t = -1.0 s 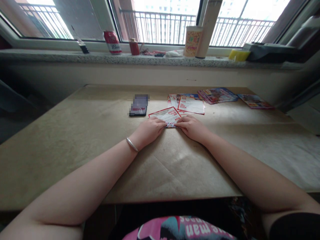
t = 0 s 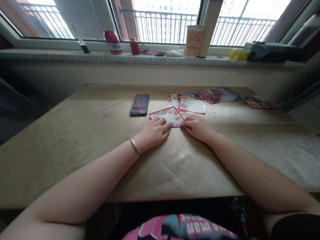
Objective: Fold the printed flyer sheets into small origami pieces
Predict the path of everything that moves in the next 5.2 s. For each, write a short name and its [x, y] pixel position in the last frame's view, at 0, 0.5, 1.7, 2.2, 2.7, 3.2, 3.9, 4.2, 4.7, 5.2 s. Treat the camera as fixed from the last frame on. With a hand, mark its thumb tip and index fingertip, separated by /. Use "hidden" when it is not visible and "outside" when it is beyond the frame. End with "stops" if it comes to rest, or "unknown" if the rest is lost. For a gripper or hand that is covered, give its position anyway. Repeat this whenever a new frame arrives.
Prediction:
left hand: [170, 132]/[173, 124] [169, 131]/[173, 125] [174, 135]/[177, 126] [174, 136]/[177, 126] [173, 135]/[177, 125] [174, 137]/[178, 126] [170, 132]/[172, 129] [165, 130]/[166, 130] [157, 129]/[154, 133] [163, 128]/[162, 126]
right hand: [184, 126]/[179, 127] [184, 127]/[179, 128] [186, 127]/[180, 127] [196, 126]/[189, 128] [195, 121]/[188, 122] [185, 128]/[179, 130] [184, 128]/[180, 130] [185, 128]/[180, 130] [185, 128]/[180, 130] [183, 127]/[179, 129]

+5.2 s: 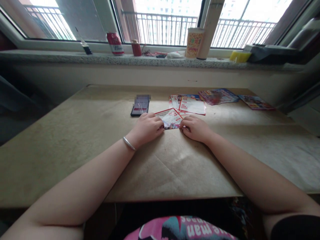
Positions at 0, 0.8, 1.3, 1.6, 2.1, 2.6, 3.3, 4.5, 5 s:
red-bordered printed flyer sheet: [170, 119] [170, 118] [171, 119] [172, 120] [171, 120] [170, 119] [173, 119] [176, 120] [177, 120]
left hand: [164, 129]/[163, 126] [167, 128]/[164, 130] [174, 129]/[170, 131] [172, 127]/[167, 129] [168, 125]/[164, 126] [166, 124]/[164, 126] [172, 128]/[170, 129] [167, 125]/[164, 127] [162, 124]/[161, 124]
right hand: [183, 128]/[180, 129] [179, 128]/[178, 129] [177, 130]/[177, 131] [182, 129]/[182, 130] [189, 127]/[188, 126] [190, 123]/[189, 123] [176, 129]/[176, 130] [188, 128]/[189, 131] [190, 128]/[191, 130]

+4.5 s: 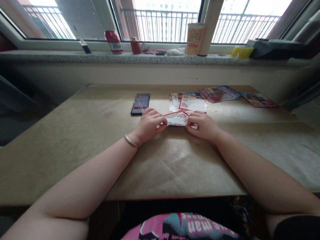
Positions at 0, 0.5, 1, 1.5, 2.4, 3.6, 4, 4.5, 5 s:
red-bordered printed flyer sheet: [177, 119] [178, 119] [178, 123] [178, 126] [177, 120] [180, 123] [180, 124] [182, 124] [184, 124]
left hand: [167, 123]/[165, 126] [163, 122]/[162, 123] [169, 129]/[173, 131] [170, 132]/[174, 131] [169, 130]/[171, 128] [169, 133]/[174, 128] [171, 137]/[179, 132] [168, 133]/[175, 128] [169, 133]/[177, 130]
right hand: [188, 127]/[190, 129] [191, 126]/[191, 128] [189, 121]/[185, 120] [187, 123]/[184, 122] [185, 132]/[183, 124] [185, 125]/[190, 129] [185, 125]/[187, 128] [186, 123]/[189, 125] [189, 124]/[192, 125]

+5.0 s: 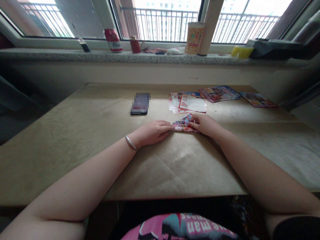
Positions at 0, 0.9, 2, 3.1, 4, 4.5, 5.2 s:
red-bordered printed flyer sheet: [183, 124] [182, 124] [179, 126] [180, 127] [178, 126] [177, 126] [177, 119]
left hand: [168, 133]/[176, 129] [171, 136]/[180, 133] [170, 134]/[178, 131] [172, 133]/[176, 132] [168, 132]/[170, 132] [169, 133]/[177, 132] [171, 135]/[174, 135]
right hand: [189, 124]/[191, 125] [183, 126]/[186, 128] [180, 126]/[184, 126] [181, 125]/[184, 127] [180, 126]/[184, 127] [177, 126]/[181, 126] [181, 125]/[180, 126]

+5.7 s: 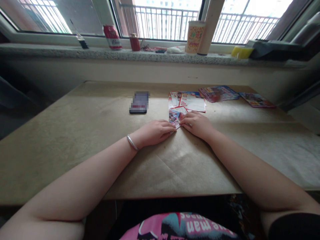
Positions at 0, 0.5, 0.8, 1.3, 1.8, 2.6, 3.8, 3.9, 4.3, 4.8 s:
red-bordered printed flyer sheet: [177, 117] [177, 117] [177, 116] [178, 117] [179, 117] [177, 118] [179, 120] [180, 120] [182, 119] [182, 119]
left hand: [171, 133]/[178, 132] [173, 133]/[178, 133] [173, 134]/[177, 133] [172, 134]/[176, 133] [172, 133]/[177, 133] [166, 129]/[173, 125] [167, 124]/[165, 125] stops
right hand: [182, 124]/[180, 126] [182, 124]/[180, 126] [181, 129]/[176, 131] [184, 126]/[181, 127] [194, 119]/[191, 120] [184, 123]/[181, 123] [187, 122]/[186, 123] [189, 121]/[188, 123] [192, 121]/[190, 122] [193, 121]/[191, 121]

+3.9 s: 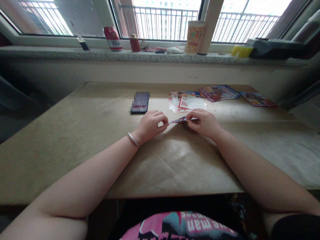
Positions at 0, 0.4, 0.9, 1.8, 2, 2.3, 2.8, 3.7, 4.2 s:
red-bordered printed flyer sheet: [180, 120] [182, 119] [183, 119] [185, 117] [183, 117] [181, 119] [188, 114] [176, 123] [175, 123]
left hand: [167, 123]/[165, 124] [166, 123]/[165, 124] [166, 123]/[164, 125] [161, 119]/[159, 121] [165, 121]/[165, 116] [167, 122]/[166, 123] [158, 117]/[158, 119] [171, 136]/[174, 127] [171, 140]/[173, 127]
right hand: [190, 121]/[188, 122] [192, 120]/[190, 121] [193, 120]/[191, 121] [195, 118]/[193, 119] [194, 118]/[192, 119] [190, 120]/[188, 121] [196, 115]/[195, 116] [184, 126]/[181, 128] [181, 131]/[176, 133]

